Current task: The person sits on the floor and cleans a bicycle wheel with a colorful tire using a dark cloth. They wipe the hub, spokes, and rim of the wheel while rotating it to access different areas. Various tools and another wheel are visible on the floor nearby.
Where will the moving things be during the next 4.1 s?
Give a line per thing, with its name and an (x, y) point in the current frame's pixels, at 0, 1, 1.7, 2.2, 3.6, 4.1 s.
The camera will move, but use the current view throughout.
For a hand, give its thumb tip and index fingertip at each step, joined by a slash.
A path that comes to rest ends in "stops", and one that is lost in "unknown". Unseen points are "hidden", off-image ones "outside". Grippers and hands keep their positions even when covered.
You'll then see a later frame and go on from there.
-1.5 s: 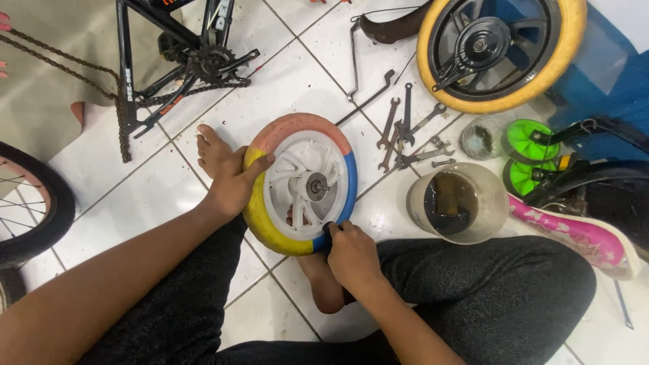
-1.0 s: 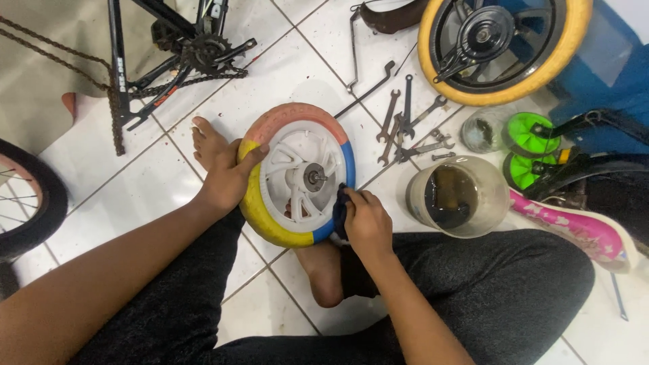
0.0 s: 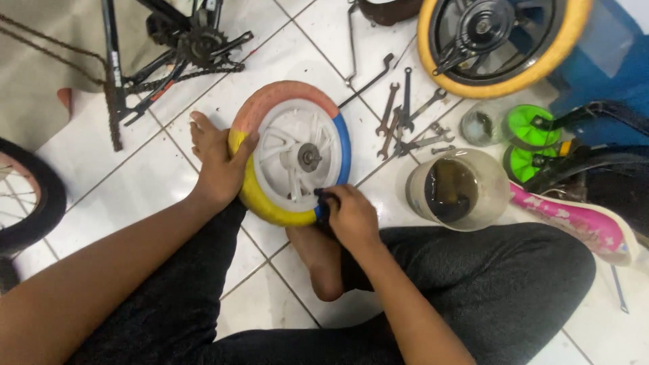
dark cleaning cloth: (324, 205) (309, 201) (333, 184) (362, 173) (356, 176) (387, 125)
left hand: (252, 127)/(244, 133) (249, 136)/(205, 111) (260, 138)/(243, 133) (258, 149)/(235, 142) (262, 147)/(242, 128) (257, 151)/(237, 132)
right hand: (330, 201)/(325, 194) (298, 219)/(282, 199) (329, 174)/(335, 158) (378, 155)/(408, 134) (357, 157)/(397, 132) (396, 120)/(405, 114)

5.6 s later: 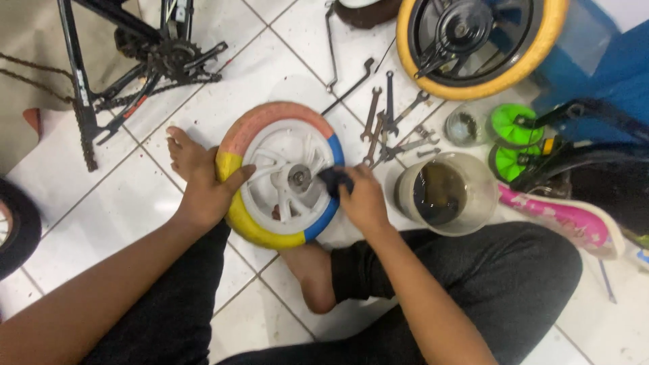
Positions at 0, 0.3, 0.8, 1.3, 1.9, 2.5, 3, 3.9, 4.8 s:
small white wheel with pink, yellow and blue tire: (281, 175) (283, 171) (281, 167) (286, 169) (284, 170) (284, 188) (288, 190) (290, 190) (284, 178)
dark cleaning cloth: (334, 182) (319, 218) (296, 224) (285, 231) (263, 156) (276, 151) (290, 146) (285, 144) (263, 162)
left hand: (247, 161)/(228, 151) (251, 158)/(234, 150) (257, 155)/(239, 148) (228, 146)/(235, 149) (236, 145)/(240, 149) (237, 154)/(236, 162) (246, 154)/(238, 163) (246, 156)/(237, 165) (234, 144)/(237, 150)
right hand: (340, 187)/(340, 171) (323, 223)/(326, 211) (301, 229)/(301, 218) (287, 237)/(287, 219) (269, 162)/(268, 147) (288, 160)/(281, 141) (298, 157)/(298, 135) (294, 158)/(295, 137) (260, 163)/(265, 154)

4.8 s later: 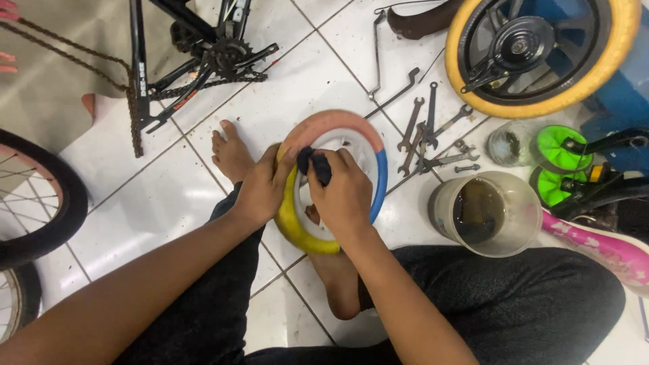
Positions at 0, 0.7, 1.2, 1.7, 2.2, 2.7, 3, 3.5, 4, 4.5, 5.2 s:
dark cleaning cloth: (314, 165) (321, 237) (352, 235) (354, 226) (354, 226) (372, 210) (378, 192) (362, 136) (304, 188) (305, 220) (310, 214)
left hand: (291, 145)/(287, 150) (282, 145)/(275, 149) (300, 145)/(289, 144) (298, 141)/(288, 141) (306, 147)/(294, 142) (315, 163)/(289, 144) (312, 161)/(288, 144) (310, 161)/(288, 145) (293, 152)/(287, 145) (289, 145)/(284, 150) (291, 146)/(284, 153)
right hand: (311, 165)/(317, 157) (317, 239)/(321, 223) (349, 239)/(355, 229) (351, 231)/(362, 222) (352, 225)/(362, 223) (372, 212)/(381, 210) (381, 196)/(389, 194) (362, 134)/(373, 133) (302, 194)/(305, 184) (300, 224)/(304, 215) (310, 227)/(307, 211)

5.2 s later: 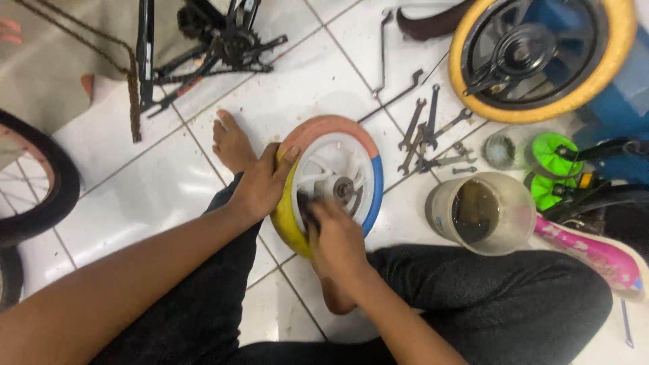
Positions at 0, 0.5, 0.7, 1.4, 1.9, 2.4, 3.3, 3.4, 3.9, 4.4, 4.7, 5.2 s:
dark cleaning cloth: (307, 211) (327, 161) (332, 165) (329, 168) (322, 174) (308, 174) (307, 176) (308, 177) (323, 174) (333, 169) (373, 171) (327, 161)
left hand: (291, 143)/(281, 151) (300, 145)/(288, 150) (299, 149)/(288, 151) (295, 151)/(287, 154) (292, 151)/(285, 154) (288, 148)/(281, 153) (293, 152)/(286, 154) (292, 151)/(286, 153) (296, 151)/(287, 150) (303, 151)/(293, 149) (302, 151)/(289, 150) (299, 148)/(280, 144)
right hand: (308, 223)/(305, 208) (331, 182)/(321, 170) (338, 182)/(332, 174) (345, 175)/(347, 179) (327, 189)/(326, 182) (312, 194)/(303, 179) (312, 184)/(307, 174) (316, 188)/(310, 183) (337, 175)/(334, 178) (350, 178)/(345, 179) (333, 171)/(335, 175) (336, 175)/(326, 172)

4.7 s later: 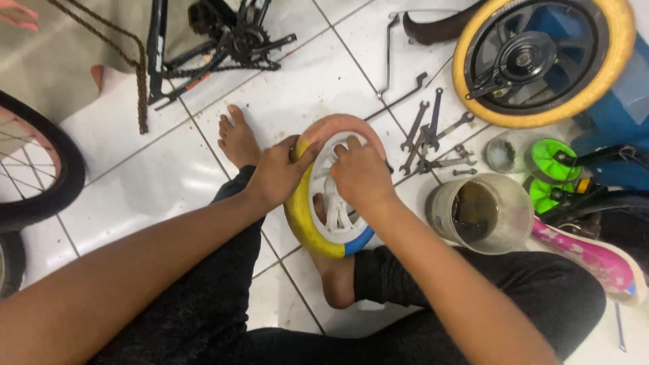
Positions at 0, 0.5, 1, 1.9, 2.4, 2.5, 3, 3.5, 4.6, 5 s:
small white wheel with pink, yellow and blue tire: (338, 186) (336, 184) (347, 177) (345, 178) (343, 176) (341, 177) (338, 182) (334, 186) (378, 189) (336, 178)
dark cleaning cloth: (386, 167) (343, 155) (342, 150) (356, 157) (344, 154) (344, 155) (342, 154) (330, 162) (386, 196) (384, 188)
left hand: (319, 145)/(305, 144) (316, 141)/(296, 137) (320, 133)/(299, 135) (325, 134)/(302, 134) (318, 134)/(296, 133) (317, 133)/(295, 135) (312, 142)/(294, 142) (308, 142)/(294, 142) (366, 170)/(354, 141) (308, 143)/(292, 130)
right hand: (347, 167)/(349, 171) (350, 170)/(341, 167) (327, 170)/(328, 172) (364, 167)/(351, 161) (354, 174)/(332, 165) (354, 173)/(336, 164) (334, 173)/(335, 176) (341, 175)/(323, 170) (401, 205)/(392, 193) (394, 191)/(388, 172)

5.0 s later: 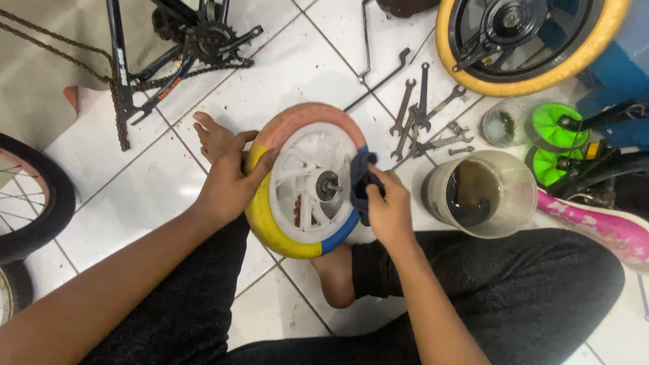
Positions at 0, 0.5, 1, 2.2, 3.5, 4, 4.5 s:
dark cleaning cloth: (363, 185) (347, 170) (340, 154) (364, 169) (354, 207) (353, 205) (364, 174)
right hand: (373, 187)/(366, 167) (352, 184)/(343, 170) (353, 172)/(337, 159) (370, 195)/(356, 179) (358, 235)/(348, 217) (360, 227)/(351, 216) (368, 198)/(362, 175)

